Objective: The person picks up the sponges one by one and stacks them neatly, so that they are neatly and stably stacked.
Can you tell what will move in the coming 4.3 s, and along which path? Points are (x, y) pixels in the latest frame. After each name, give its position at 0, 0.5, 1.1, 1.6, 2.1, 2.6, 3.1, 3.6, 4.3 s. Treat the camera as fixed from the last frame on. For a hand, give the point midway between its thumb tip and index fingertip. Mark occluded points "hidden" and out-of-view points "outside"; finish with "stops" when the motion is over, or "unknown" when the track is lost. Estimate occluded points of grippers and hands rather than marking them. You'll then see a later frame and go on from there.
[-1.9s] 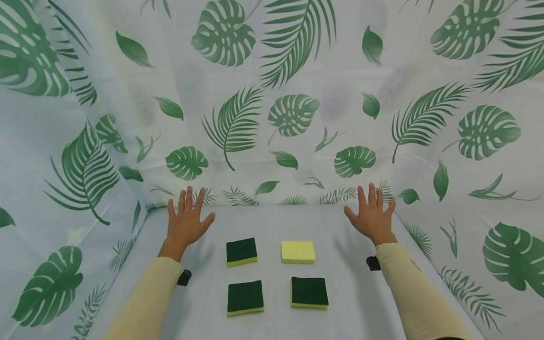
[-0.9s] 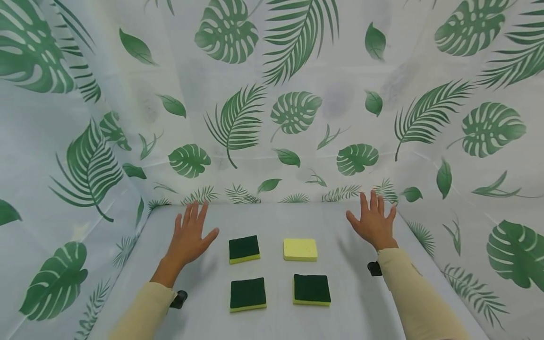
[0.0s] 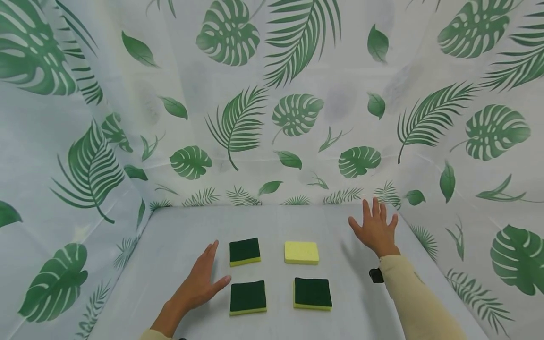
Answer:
left hand: (234, 256) (239, 272) (243, 283) (249, 291) (250, 297) unknown
right hand: (366, 210) (366, 212) (364, 214) (365, 217) (370, 221) (367, 227) (357, 235) (348, 247) (337, 265)

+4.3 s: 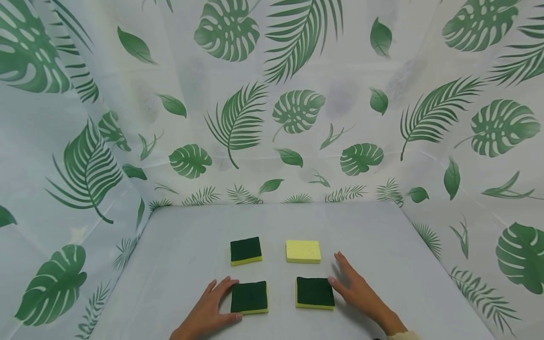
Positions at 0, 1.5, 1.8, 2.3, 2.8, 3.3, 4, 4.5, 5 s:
green-topped yellow sponge: (315, 293) (315, 291) (313, 289) (306, 284) (296, 280) (284, 281) (266, 283) (254, 285) (249, 291)
right hand: (339, 264) (329, 288) (327, 287) (321, 282) (312, 278) (300, 277) (283, 278) (272, 280) (266, 286)

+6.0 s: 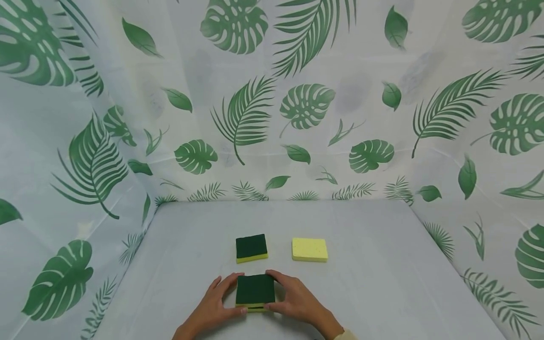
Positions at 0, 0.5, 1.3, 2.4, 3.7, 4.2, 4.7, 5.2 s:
right hand: (272, 287) (284, 268) (312, 253) (327, 245) (325, 248) stops

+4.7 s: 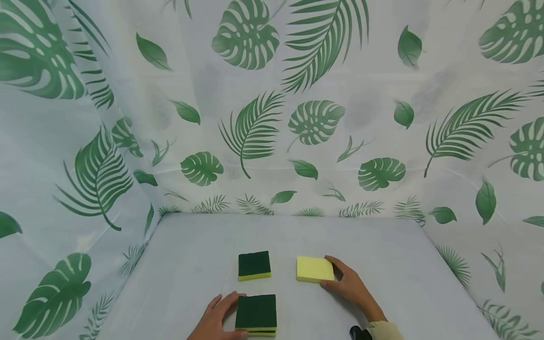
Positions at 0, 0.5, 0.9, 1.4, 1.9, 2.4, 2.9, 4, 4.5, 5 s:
yellow sponge: (315, 269) (315, 269) (315, 269) (315, 269) (316, 269) (311, 270) (302, 269) (285, 275) (273, 286) (264, 298)
right hand: (330, 268) (331, 269) (330, 268) (330, 269) (332, 269) (327, 269) (319, 267) (300, 272) (290, 282) (281, 292)

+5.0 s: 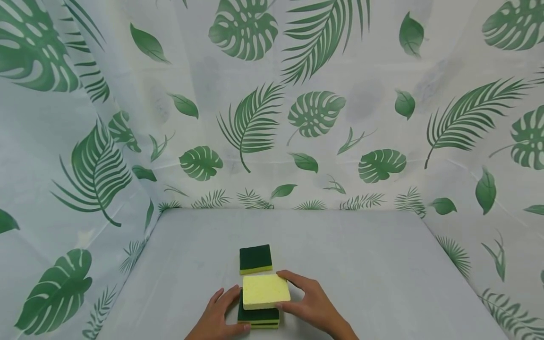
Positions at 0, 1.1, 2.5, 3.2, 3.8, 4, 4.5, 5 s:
yellow sponge: (266, 291) (258, 300) stops
right hand: (283, 285) (276, 296) (277, 297) (277, 295) (293, 266) (297, 260) (295, 254) (286, 256)

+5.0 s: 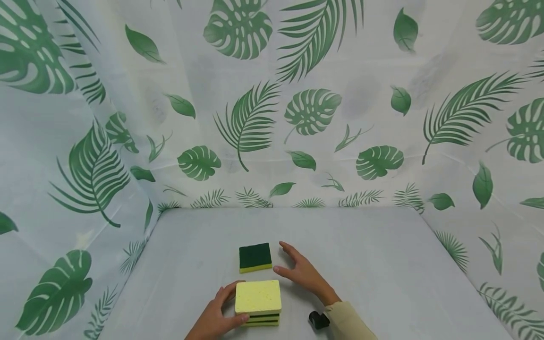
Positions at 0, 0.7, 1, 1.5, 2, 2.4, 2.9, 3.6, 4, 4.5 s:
right hand: (285, 254) (275, 253) (272, 253) (270, 253) (270, 253) (270, 253) (275, 250) (275, 245) (275, 246) (275, 252)

